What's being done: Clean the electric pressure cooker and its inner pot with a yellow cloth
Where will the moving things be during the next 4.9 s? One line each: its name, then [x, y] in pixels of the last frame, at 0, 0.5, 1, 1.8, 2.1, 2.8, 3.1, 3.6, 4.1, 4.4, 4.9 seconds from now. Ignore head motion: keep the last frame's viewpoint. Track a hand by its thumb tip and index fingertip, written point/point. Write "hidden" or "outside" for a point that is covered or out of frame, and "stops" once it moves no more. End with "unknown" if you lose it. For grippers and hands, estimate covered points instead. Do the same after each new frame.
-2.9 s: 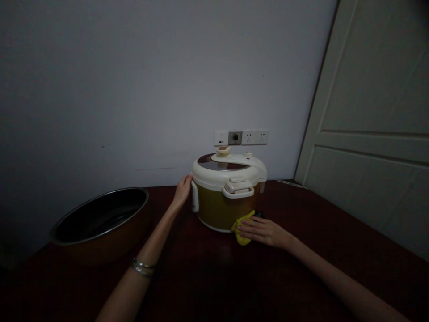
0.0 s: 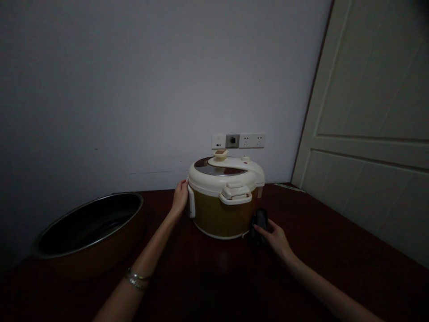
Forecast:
yellow and grey cloth: [259, 225] [258, 229] [251, 237] [202, 236] [213, 233] [172, 149] [200, 153] [208, 167] [263, 184] [253, 186] [252, 190]
left hand: [186, 182]/[189, 181] [187, 181]/[190, 181] [186, 182]/[189, 181] [186, 182]/[189, 181] [180, 170]/[180, 164] [179, 139]/[169, 140] [202, 152]/[201, 157] [210, 174]/[213, 166] [271, 202]/[263, 198] [260, 209]/[259, 195] [259, 215]/[260, 199]
right hand: [255, 227]/[259, 223] [251, 227]/[259, 225] [248, 233]/[254, 230] [211, 246]/[203, 241] [235, 247]/[212, 233] [285, 166]/[280, 157] [271, 169]/[266, 169] [262, 171]/[252, 181] [264, 174]/[260, 183] stops

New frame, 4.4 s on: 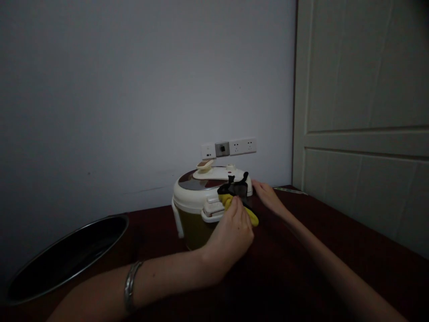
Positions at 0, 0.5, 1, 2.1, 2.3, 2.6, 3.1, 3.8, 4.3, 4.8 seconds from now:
yellow and grey cloth: [238, 198] [239, 202] [243, 202] [222, 250] [239, 251] [251, 236] [219, 256] [176, 208] [179, 219] [173, 232]
left hand: [246, 224]/[245, 207] [248, 230]/[248, 211] [248, 228]/[248, 209] [212, 263]/[223, 259] [242, 284]/[247, 258] [255, 264]/[251, 256] [210, 279]/[224, 271] [192, 230]/[182, 208] [195, 239]/[183, 217] [181, 229]/[185, 226]

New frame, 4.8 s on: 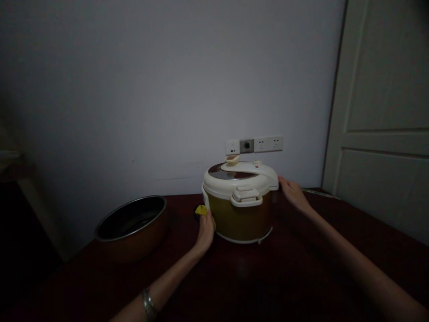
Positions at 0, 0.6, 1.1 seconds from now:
yellow and grey cloth: [201, 213] [262, 238] [258, 239]
left hand: [208, 211]/[211, 210] [248, 229]/[260, 229] [242, 231]/[254, 234]

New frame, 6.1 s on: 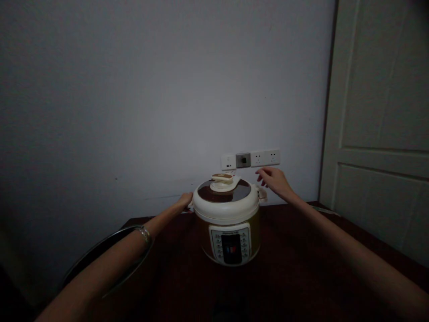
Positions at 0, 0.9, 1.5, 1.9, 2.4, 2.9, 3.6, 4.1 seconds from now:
white hinged cooker lid: [226, 196] [226, 197] [227, 198] [227, 198] [226, 198] [226, 198] [226, 194] [231, 177]
right hand: [259, 171]/[255, 175] [221, 176]/[220, 173] [211, 177]/[215, 171] [212, 180]/[218, 177] [212, 181]/[216, 177] [212, 180]/[215, 178] [214, 176]/[218, 176] [228, 156]/[229, 152]

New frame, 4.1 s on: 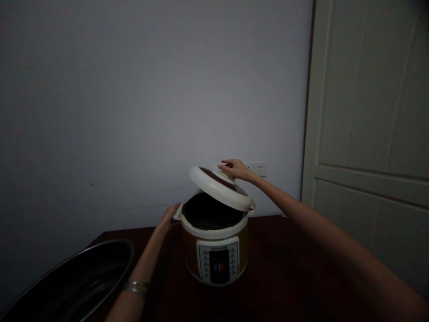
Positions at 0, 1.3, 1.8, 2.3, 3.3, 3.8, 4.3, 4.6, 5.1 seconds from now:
white hinged cooker lid: [221, 187] [274, 169] [280, 172] [275, 178] stops
metal inner pot: [72, 288] [72, 288] [72, 288] [72, 288] [72, 288] [72, 288] [72, 288] outside outside
left hand: [181, 204]/[183, 210] [183, 203]/[182, 209] [181, 203]/[181, 208] [177, 200]/[175, 202] [8, 290]/outside [8, 293]/[13, 302] [30, 282]/[30, 296] [41, 285]/[31, 306] [31, 294]/[35, 301]
right hand: [219, 166]/[220, 163] [283, 171]/[280, 173] [290, 174]/[284, 176] [283, 255]/[276, 258] outside unknown

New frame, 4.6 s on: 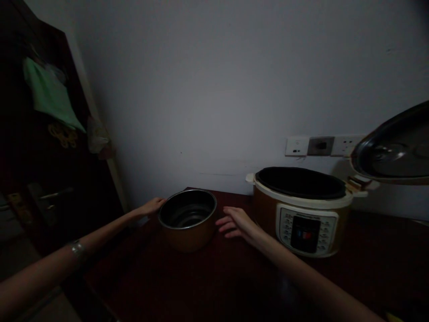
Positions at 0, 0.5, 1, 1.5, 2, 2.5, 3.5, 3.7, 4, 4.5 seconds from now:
yellow and grey cloth: [410, 315] [410, 315] [410, 315] hidden hidden hidden outside outside outside hidden
metal inner pot: [188, 219] [189, 221] [221, 264] outside outside outside outside outside stops
left hand: [170, 199]/[166, 209] [168, 202]/[168, 207] [181, 211]/[180, 214] [257, 249]/[246, 252] [271, 256]/[259, 259] [275, 261]/[262, 262] [293, 227]/[283, 233] [296, 224]/[286, 232] [302, 228]/[291, 241] [299, 227]/[288, 240]
right hand: [224, 211]/[222, 208] [216, 206]/[215, 208] [273, 238]/[266, 234] outside outside outside outside outside outside unknown

